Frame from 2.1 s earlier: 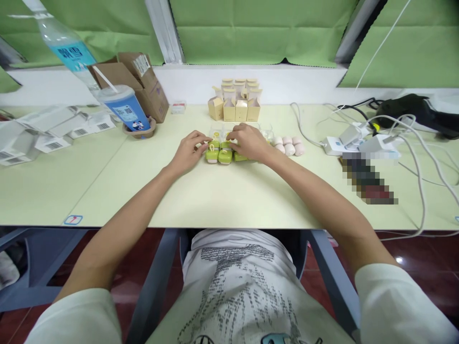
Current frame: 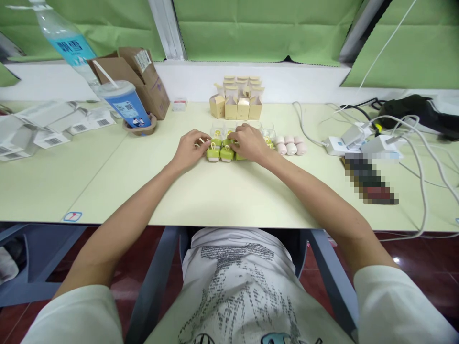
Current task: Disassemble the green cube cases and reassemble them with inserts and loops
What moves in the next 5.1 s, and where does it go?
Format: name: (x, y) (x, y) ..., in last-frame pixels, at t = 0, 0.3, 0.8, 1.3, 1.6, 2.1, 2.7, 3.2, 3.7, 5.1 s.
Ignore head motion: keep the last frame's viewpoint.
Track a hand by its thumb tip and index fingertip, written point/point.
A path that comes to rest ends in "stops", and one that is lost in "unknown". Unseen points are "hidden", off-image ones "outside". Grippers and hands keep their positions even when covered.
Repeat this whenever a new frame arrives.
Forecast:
green cube case lid with loop: (241, 156) (241, 156) (241, 156) (241, 156) (241, 156) hidden hidden (242, 156) (241, 162) (241, 168)
left hand: (212, 142)/(211, 141) (211, 144)/(212, 141) (212, 144)/(212, 141) (214, 143)/(212, 141) (210, 137)/(210, 136) (219, 159)/(218, 147) (220, 160)/(219, 148) (223, 156)/(222, 147) (227, 156)/(225, 151) (219, 159)/(220, 151)
right hand: (233, 144)/(230, 140) (233, 142)/(231, 141) (232, 142)/(232, 140) (232, 142)/(231, 141) (228, 138)/(228, 137) (226, 156)/(222, 151) (225, 154)/(221, 148) (242, 149)/(239, 142) (241, 152)/(242, 154) (228, 156)/(221, 151)

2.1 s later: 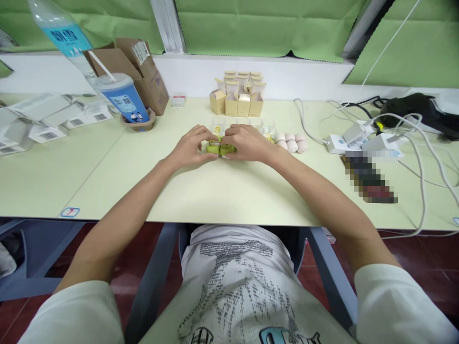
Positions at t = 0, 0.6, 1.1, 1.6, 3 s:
green cube case lid with loop: hidden hidden (242, 153) (241, 160) (241, 165)
left hand: (218, 156)/(218, 144) (220, 157)/(219, 144) (223, 153)/(222, 143) (228, 153)/(225, 148) (219, 156)/(220, 148)
right hand: (226, 153)/(222, 147) (225, 150)/(221, 144) (242, 146)/(240, 139) (241, 149)/(243, 151) (228, 153)/(221, 148)

